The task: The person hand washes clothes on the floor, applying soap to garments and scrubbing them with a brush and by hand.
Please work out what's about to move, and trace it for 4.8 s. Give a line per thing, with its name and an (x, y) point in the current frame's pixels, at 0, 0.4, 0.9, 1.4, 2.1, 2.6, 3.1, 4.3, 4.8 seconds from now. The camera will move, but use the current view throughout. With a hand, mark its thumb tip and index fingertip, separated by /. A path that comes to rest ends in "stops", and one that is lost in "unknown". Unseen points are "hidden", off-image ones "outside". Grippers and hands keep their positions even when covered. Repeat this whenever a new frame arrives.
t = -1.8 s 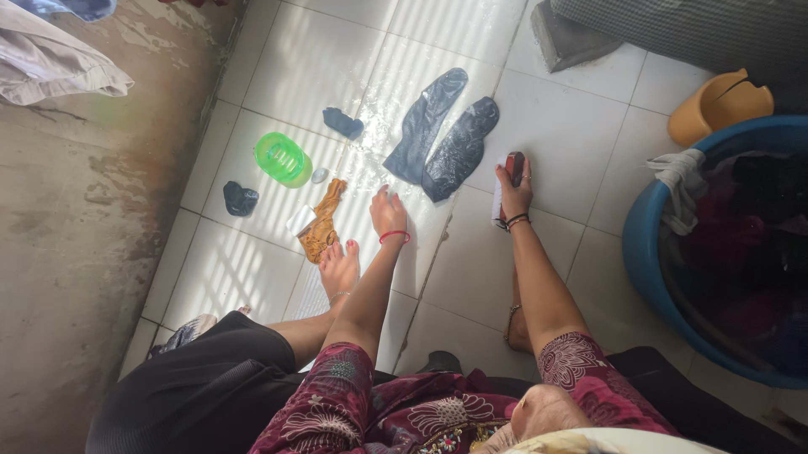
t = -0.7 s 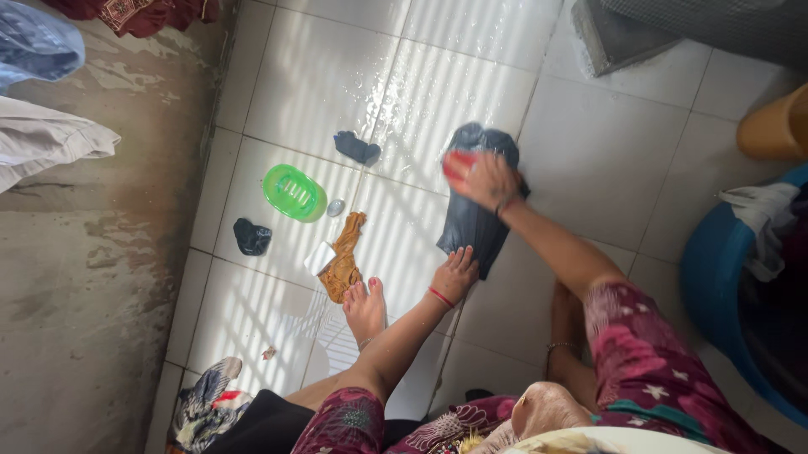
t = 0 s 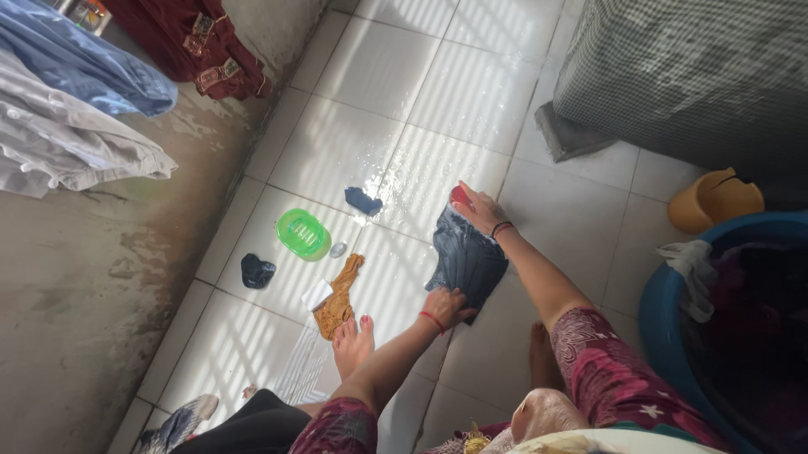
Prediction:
red scrub brush: (463, 202) (461, 292) (446, 278) (453, 215) (448, 275) (450, 222) (461, 189) stops
pair of dark gray socks: (467, 259) (457, 273) (454, 286) (458, 278) (457, 284) (460, 284) (434, 283) (435, 260) (464, 247)
left hand: (475, 309)/(465, 294) (470, 331)/(464, 320) (473, 334)/(462, 334) (475, 335)/(462, 336) (476, 335)/(463, 334) (477, 336)/(464, 337) (426, 282)/(418, 274) (432, 230)/(452, 227) (484, 247)/(482, 234)
right hand: (452, 211)/(459, 184) (442, 296)/(434, 275) (431, 265)/(429, 250) (439, 224)/(436, 204) (430, 266)/(426, 247) (431, 230)/(427, 210) (440, 259)/(433, 253) (432, 267)/(431, 247) (455, 252)/(457, 247)

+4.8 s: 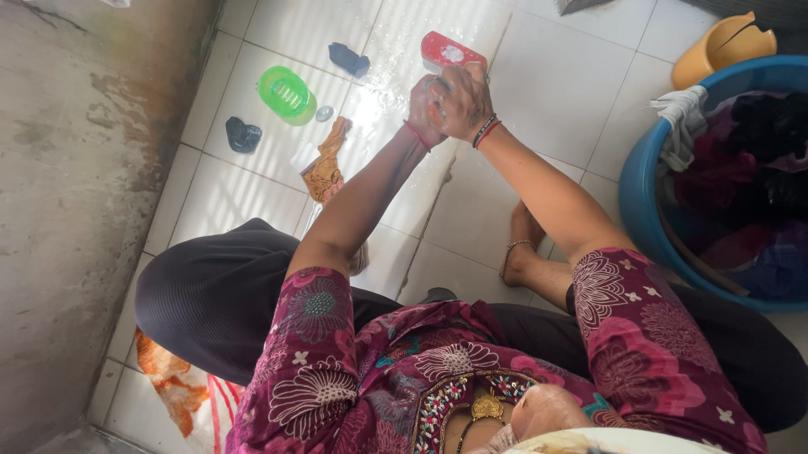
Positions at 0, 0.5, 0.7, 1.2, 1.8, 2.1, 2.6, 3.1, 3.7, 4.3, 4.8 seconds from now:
pair of dark gray socks: (442, 96) (448, 102) (450, 110) (615, 127) stops
black sock: (242, 135) (242, 135) (242, 135) (242, 135) (242, 135) (242, 135) (203, 104) (309, 86) (425, 147) (429, 161) (433, 163)
dark blue sock: (348, 59) (348, 59) (348, 59) (348, 59) (348, 59) (348, 59) (348, 59) (340, 69) (420, 160) (424, 192) (424, 192)
orange-brown sock: (326, 163) (326, 163) (326, 163) (326, 163) (326, 163) (301, 136) (302, 164) (314, 181) (332, 186) stops
left hand: (466, 102)/(464, 86) (468, 103)/(469, 96) (446, 89)/(460, 88) (420, 127)/(429, 116) (322, 147)/(325, 148) (267, 136)/(263, 129) (226, 112)/(216, 100) (349, 81)/(341, 67) (422, 140)/(425, 137) (431, 152)/(428, 144) (427, 153)/(434, 150)
right hand: (432, 102)/(434, 94) (441, 92)/(448, 94) (449, 90)/(455, 90) (540, 91)/(540, 85) (372, 130)/(370, 128) (302, 151)/(291, 138) (297, 162)/(276, 150) (323, 170)/(324, 153) (454, 158)/(451, 158) (441, 161)/(447, 154) (456, 147)/(453, 156)

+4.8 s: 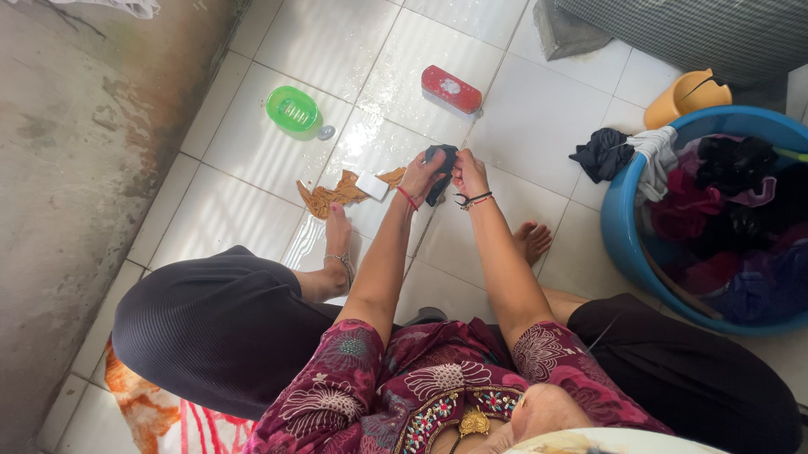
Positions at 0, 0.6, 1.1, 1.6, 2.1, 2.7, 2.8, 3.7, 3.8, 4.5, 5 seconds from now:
black sock: (441, 160) (434, 147) (433, 149) (454, 155) (452, 153) (444, 149) (447, 147) (459, 152) (460, 152) (461, 145) (477, 156)
left hand: (435, 153)/(441, 153) (429, 148)/(423, 136) (426, 151)/(422, 136) (443, 149)/(450, 155) (442, 142)/(454, 150) (433, 134)/(449, 137) (435, 136)/(448, 137) (407, 135)/(414, 137) (410, 138)/(412, 142) (394, 137)/(407, 143) (422, 170)/(433, 169)
right hand: (461, 151)/(458, 159) (442, 151)/(444, 147) (448, 147)/(450, 144) (474, 139)/(474, 151) (467, 131)/(463, 151) (462, 135)/(460, 132) (457, 135)/(458, 134) (513, 112)/(513, 136) (514, 111)/(515, 136) (513, 110)/(523, 137) (513, 107)/(524, 132)

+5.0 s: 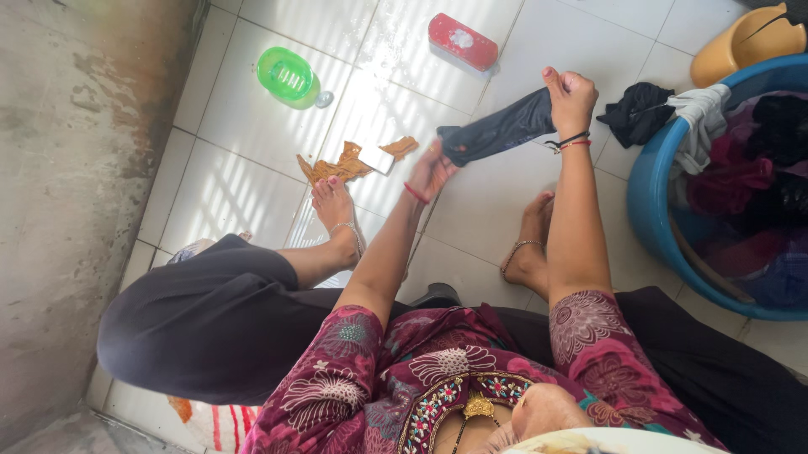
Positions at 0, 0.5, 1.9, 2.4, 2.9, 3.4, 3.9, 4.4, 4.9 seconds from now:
black sock: (500, 129) (501, 157) stops
dark blue sock: (445, 153) (445, 153) (453, 141) (452, 139) (445, 154) (448, 145) (457, 141) (471, 154) (466, 142)
left hand: (436, 142)/(448, 140) (416, 162)/(414, 157) (427, 157)/(434, 154) (439, 162)/(431, 148) (430, 141)/(435, 137) (433, 134)/(439, 132) (453, 147)/(455, 143) (476, 148)/(483, 154) (459, 140)/(471, 146)
right hand: (548, 67)/(559, 98) (437, 171)/(449, 164) (481, 142)/(478, 144) (450, 156)/(453, 154) (458, 144)/(457, 146) (458, 140)/(459, 143) (472, 125)/(472, 139) (474, 128)/(474, 135) (483, 121)/(477, 129)

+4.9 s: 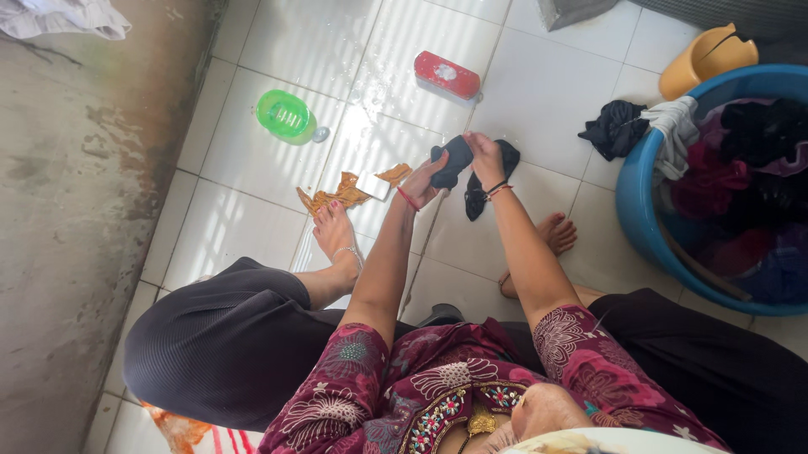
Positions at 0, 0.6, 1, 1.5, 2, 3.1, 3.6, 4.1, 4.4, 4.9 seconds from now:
white soap bar: (372, 185) (372, 185) (372, 185) (372, 185) (372, 185) (372, 185) (372, 185) (372, 185) (365, 194) (440, 214)
black sock: (496, 170) (496, 170) (496, 170) (496, 170) (496, 170) (496, 170) (496, 170) (496, 170) (496, 170) (470, 191)
dark blue sock: (452, 160) (452, 149) (459, 155) (472, 166) (447, 158) (441, 166) (441, 166) (441, 166) (441, 166) (430, 180)
left hand: (443, 151)/(454, 157) (430, 158)/(437, 160) (415, 165)/(422, 165) (426, 161)/(419, 159) (441, 158)/(447, 151) (436, 144)/(431, 129) (468, 213)/(471, 198) (473, 192)/(480, 171) (452, 220)/(456, 198) (438, 244)/(448, 234)
right hand: (464, 136)/(459, 145) (482, 116)/(486, 119) (500, 121)/(507, 126) (473, 142)/(476, 149) (466, 158)/(468, 149) (528, 135)/(534, 123) (712, 104)/(696, 106) (465, 181)/(466, 180) (362, 206)/(347, 182) (430, 207)/(425, 191)

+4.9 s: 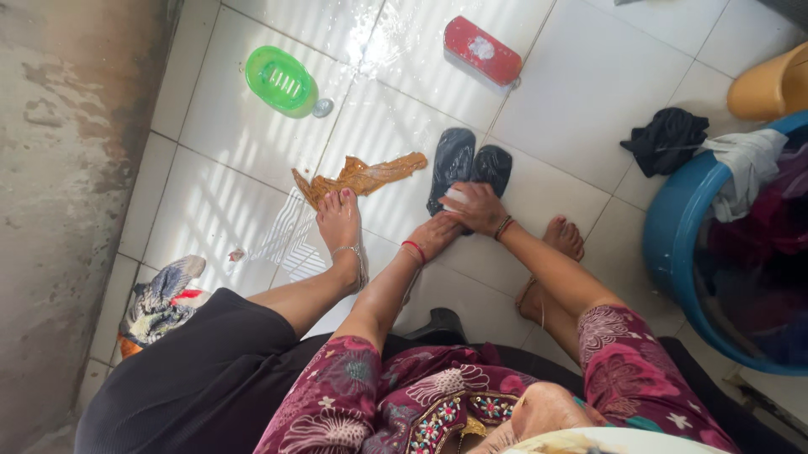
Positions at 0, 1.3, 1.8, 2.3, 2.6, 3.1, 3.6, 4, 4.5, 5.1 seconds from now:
white soap bar: (454, 198) (443, 200) (455, 173) (447, 196) (507, 147) (467, 146) (451, 158) (472, 111) (458, 140) (442, 174)
black sock: (490, 174) (480, 171) (488, 185) (488, 180) (481, 193) (467, 200) (465, 208) (477, 185) (468, 199) (471, 179)
left hand: (452, 236)/(463, 226) (445, 239)/(452, 232) (453, 241)/(448, 236) (450, 239)/(445, 236) (452, 236)/(445, 232) stops
right hand: (448, 201)/(445, 184) (441, 204)/(434, 191) (452, 177)/(457, 161) (446, 192)/(447, 176) (491, 154)/(500, 139) (455, 165)/(454, 147) (444, 177)/(444, 155) (457, 129)/(461, 110) (460, 187)/(462, 172) (433, 186)/(432, 167)

